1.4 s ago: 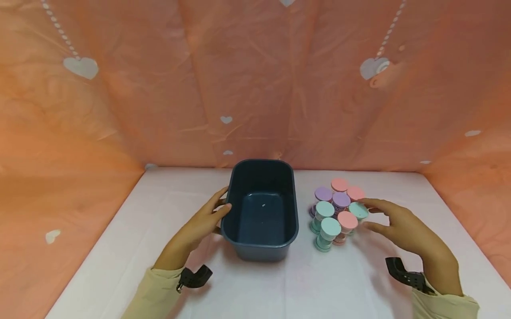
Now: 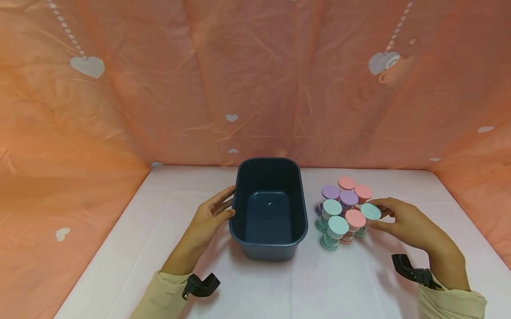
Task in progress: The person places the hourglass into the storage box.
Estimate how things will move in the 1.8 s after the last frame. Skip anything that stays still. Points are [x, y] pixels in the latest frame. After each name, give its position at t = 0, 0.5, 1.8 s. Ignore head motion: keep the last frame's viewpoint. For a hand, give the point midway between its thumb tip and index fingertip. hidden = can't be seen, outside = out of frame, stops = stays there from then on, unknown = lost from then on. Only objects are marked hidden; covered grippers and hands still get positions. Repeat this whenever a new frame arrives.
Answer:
mint green hourglass: [366, 220] [370, 221] [355, 179]
right hand: [362, 215] [369, 216] [353, 169]

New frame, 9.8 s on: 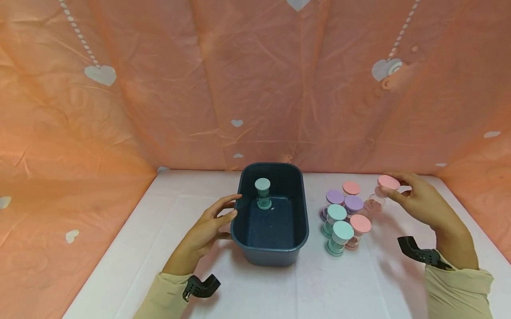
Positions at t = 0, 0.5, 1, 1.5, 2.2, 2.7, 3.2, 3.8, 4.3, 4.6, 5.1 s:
pink hourglass: [381, 194] [382, 187] [365, 189] [360, 191] [345, 172] [328, 168] [311, 167] [294, 168] [285, 177] [282, 184] [278, 193]
right hand: [378, 185] [382, 176] [364, 178] [356, 183] [339, 164] [318, 161] [301, 158] [285, 162] [277, 172] [273, 180] [271, 187]

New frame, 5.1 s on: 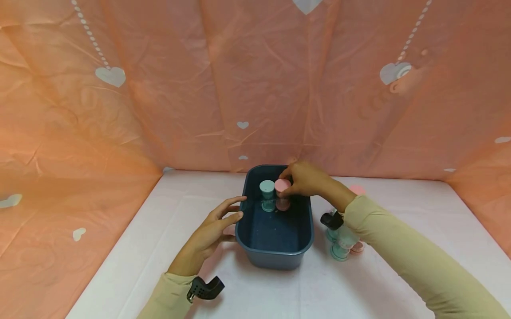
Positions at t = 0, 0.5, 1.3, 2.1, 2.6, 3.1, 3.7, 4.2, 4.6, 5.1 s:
right hand: [276, 189] [277, 191] [278, 191] [281, 184] [302, 179] [334, 180] [350, 182] [352, 188] [349, 190] [354, 188]

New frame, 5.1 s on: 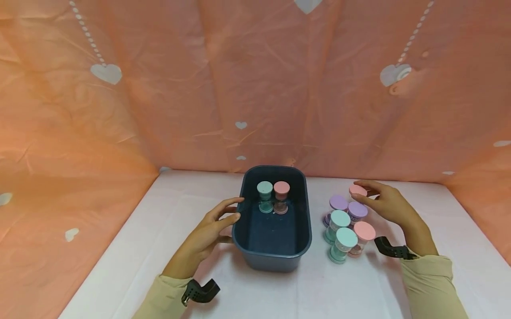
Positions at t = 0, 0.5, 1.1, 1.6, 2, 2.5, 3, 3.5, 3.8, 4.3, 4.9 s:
pink hourglass: [356, 196] [355, 195] [363, 200] [371, 202] [373, 200] [378, 194] [380, 190] [372, 186] [368, 186] [358, 182] [349, 179]
right hand: [352, 190] [351, 191] [359, 195] [367, 195] [371, 191] [378, 184] [379, 180] [371, 177] [365, 174] [353, 171] [344, 167]

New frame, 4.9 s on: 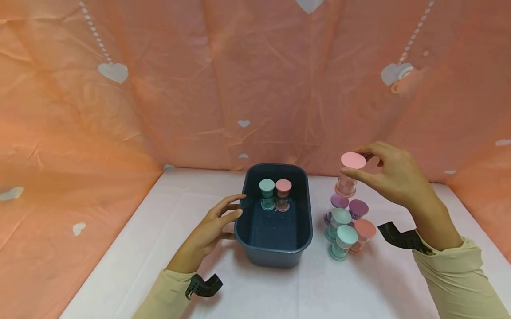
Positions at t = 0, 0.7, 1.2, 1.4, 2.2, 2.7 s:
pink hourglass: [349, 175] [338, 170] [330, 169] [326, 169] [300, 179] [288, 185]
right hand: [345, 165] [332, 160] [323, 156] [318, 157] [291, 170] [280, 177]

